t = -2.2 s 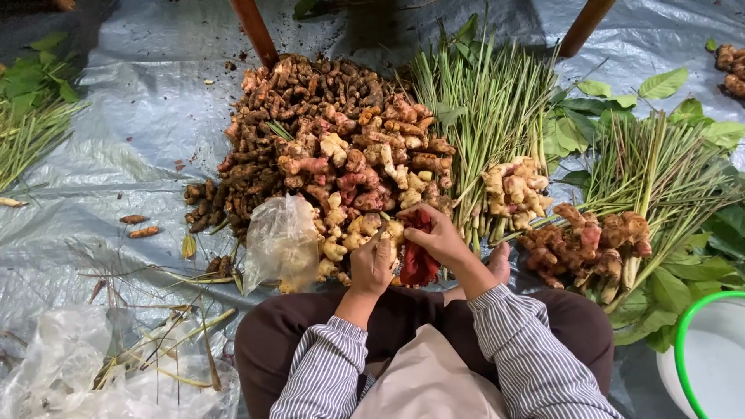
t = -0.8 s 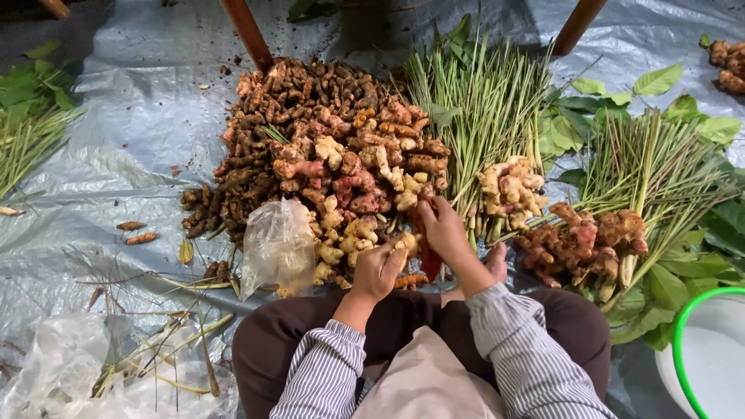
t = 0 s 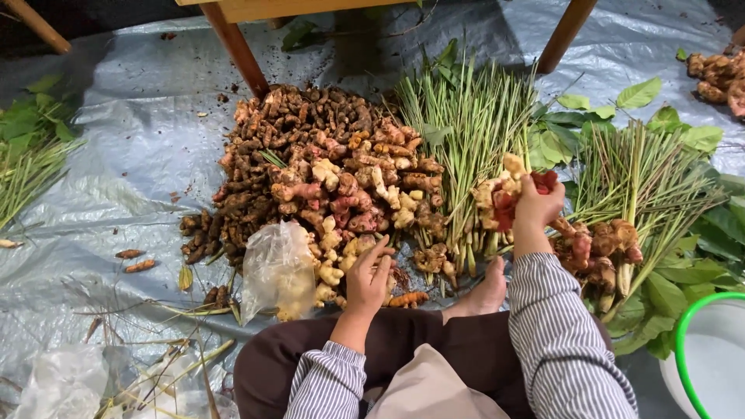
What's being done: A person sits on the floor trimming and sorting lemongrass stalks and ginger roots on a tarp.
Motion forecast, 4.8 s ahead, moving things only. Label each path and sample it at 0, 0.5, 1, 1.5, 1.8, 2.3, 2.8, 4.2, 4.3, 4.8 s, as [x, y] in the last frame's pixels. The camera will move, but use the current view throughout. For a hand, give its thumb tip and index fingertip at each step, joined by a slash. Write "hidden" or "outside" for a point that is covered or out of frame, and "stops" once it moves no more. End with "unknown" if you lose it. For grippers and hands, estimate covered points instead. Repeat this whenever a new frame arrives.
red cloth: [510, 205] [477, 183] [384, 216] [383, 255] [417, 270] [394, 231] hidden [415, 258] [417, 246] [409, 267]
small pale ginger root: [513, 168] [483, 169] stops
long pale ginger root: [385, 189] [385, 189] [382, 184] [357, 225] [360, 228] [377, 242] [392, 252] [397, 239] stops
left hand: [387, 256]/[388, 236] [389, 251]/[389, 253] [372, 246]/[380, 249] [362, 244]/[362, 233] [354, 238]/[362, 229] [385, 243]/[394, 265] [396, 256]/[399, 256] [395, 248]/[401, 243] [388, 245]/[392, 238] [397, 251]/[390, 231]
right hand: [521, 173]/[540, 177] [468, 184]/[474, 171] [389, 224]/[383, 202] [376, 267]/[363, 246] [414, 241]/[402, 236] [393, 246]/[379, 236] [403, 232]/[399, 235] [424, 213]/[413, 218] [425, 210]/[413, 199] [397, 242]/[397, 210]

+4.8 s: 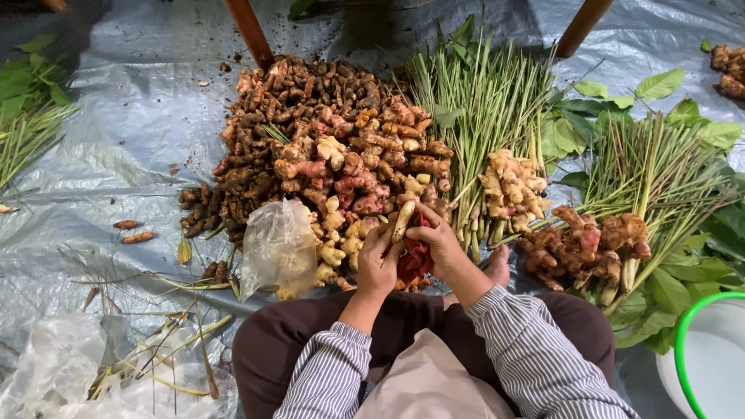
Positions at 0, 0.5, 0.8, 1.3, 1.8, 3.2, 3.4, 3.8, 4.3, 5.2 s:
red cloth: [414, 256] [413, 255] [412, 255] [409, 251] [409, 260] [430, 230] [402, 238] [432, 234] [421, 250] [411, 228]
long pale ginger root: [402, 225] [400, 224] [402, 223] [402, 220] [397, 220] [398, 224] [386, 230] [399, 220] [403, 223] [392, 224]
left hand: [403, 240]/[397, 219] [402, 240]/[398, 217] [402, 238]/[398, 218] [390, 236]/[395, 219] [392, 236]/[391, 217] [388, 232]/[397, 238] [384, 236]/[385, 228] [386, 234]/[388, 220] [398, 237]/[397, 220] [385, 232]/[400, 221]
right hand: [404, 230]/[405, 197] [406, 229]/[407, 203] [409, 221]/[409, 203] [399, 234]/[413, 202] [400, 234]/[400, 218] [448, 184]/[433, 190] [395, 224]/[390, 210] [435, 200]/[429, 187] [418, 219]/[413, 205] [407, 203]/[408, 192]

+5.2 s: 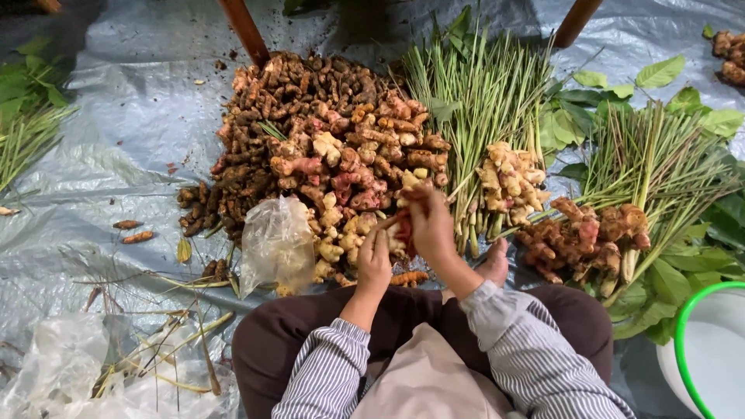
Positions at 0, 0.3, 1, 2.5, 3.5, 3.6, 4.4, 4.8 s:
red cloth: [409, 226] [429, 223] [421, 237] [417, 246] [389, 250] [394, 255] [423, 224] [410, 239]
long pale ginger root: [390, 222] [393, 225] [399, 228] [382, 226] [363, 231] [362, 232] [393, 226] [393, 233]
left hand: [383, 230]/[397, 219] [374, 230]/[388, 218] [380, 235]/[392, 221] [378, 234]/[377, 227] [380, 233]/[368, 225] [385, 232]/[374, 225] [384, 236]/[382, 223] [396, 243]/[393, 222]
right hand: [405, 201]/[405, 189] [443, 190]/[441, 178] [433, 195]/[425, 199] [416, 215]/[414, 201] [389, 230]/[386, 208] [395, 222]/[389, 220] [418, 199]/[419, 179] [403, 216]/[401, 217]

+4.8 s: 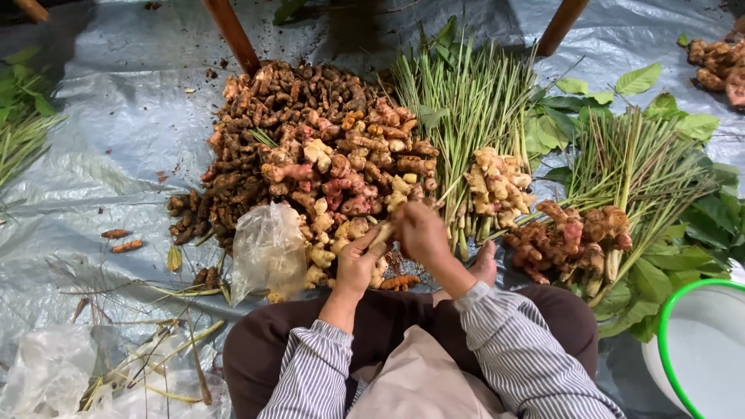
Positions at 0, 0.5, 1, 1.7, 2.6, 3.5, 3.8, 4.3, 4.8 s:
red cloth: [403, 239] [449, 231] [479, 206] [482, 190] [402, 265] [388, 248] [382, 232] [408, 254] [415, 244]
long pale ginger root: [385, 233] [424, 180] [488, 168] stops
large knobby ginger root: hidden [354, 233] [354, 233] [356, 241] [374, 239] [357, 242] [364, 245] [384, 244] [391, 241]
left hand: [389, 242]/[385, 222] [365, 234]/[364, 219] [345, 244]/[343, 237] [360, 247]/[350, 231] [361, 240]/[364, 219] [328, 229]/[357, 225] [346, 224]/[372, 227] [390, 247]/[379, 223] [400, 251]/[395, 226]
right hand: [395, 216]/[393, 217] [436, 199]/[442, 189] [498, 178]/[529, 183] [498, 182]/[519, 175] [413, 213]/[413, 210] [391, 230]/[376, 217] [376, 236]/[380, 201] [405, 209]/[400, 209] [402, 213]/[403, 210]

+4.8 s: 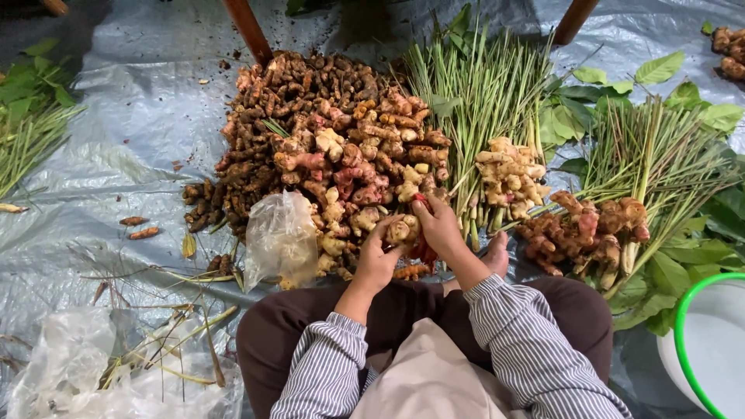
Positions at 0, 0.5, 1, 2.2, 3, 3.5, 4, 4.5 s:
red cloth: [425, 235] [394, 240] [416, 271] [415, 248] [405, 270] [422, 240] [419, 245] [424, 248]
large knobby ginger root: [402, 230] [375, 218] [379, 222] [390, 240] [378, 219] [371, 215] [397, 226] [401, 230]
left hand: [410, 242]/[406, 216] [377, 222]/[367, 222] [388, 231]/[360, 217] [373, 228]/[368, 223] [374, 224]/[359, 206] [369, 226]/[349, 212] [407, 245]/[388, 224] [400, 263]/[404, 230]
right hand: [413, 204]/[414, 201] [393, 221]/[392, 206] [411, 211]/[408, 225] [411, 206]/[400, 213] [392, 226]/[390, 222] [442, 189]/[418, 201] [427, 197]/[416, 204] [418, 204]/[414, 196]

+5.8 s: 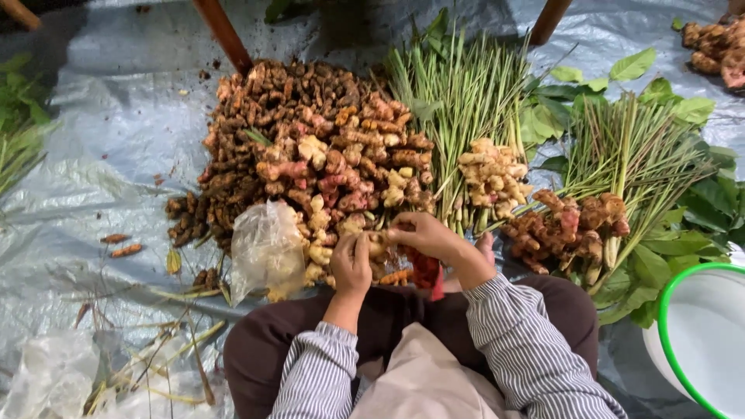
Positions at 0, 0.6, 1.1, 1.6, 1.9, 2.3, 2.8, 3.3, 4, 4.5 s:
red cloth: [425, 268] [482, 183] [486, 195] [417, 201] hidden hidden hidden [390, 250] [398, 264] [385, 251]
large knobby ginger root: [375, 244] [483, 146] [482, 155] stops
branched yellow ginger root: [395, 189] [395, 189] [395, 189] [395, 189] [395, 189] [391, 191] [386, 207] [350, 223] [378, 232] [364, 231]
left hand: [361, 228]/[370, 255] [349, 230]/[350, 221] [363, 229]/[361, 220] [356, 231]/[352, 219] [355, 233]/[355, 224] [360, 236]/[362, 228] [380, 239]/[377, 239] [336, 226]/[336, 214] [375, 233]/[381, 238] [350, 238]/[358, 213]
right hand: [388, 231]/[392, 232] [512, 140]/[513, 147] [489, 153]/[497, 157] [414, 208]/[416, 201] [409, 225]/[408, 205] [396, 202]/[403, 174] [387, 207]/[386, 199] [397, 201]/[383, 202] [373, 212]/[375, 209] [366, 222]/[368, 213]

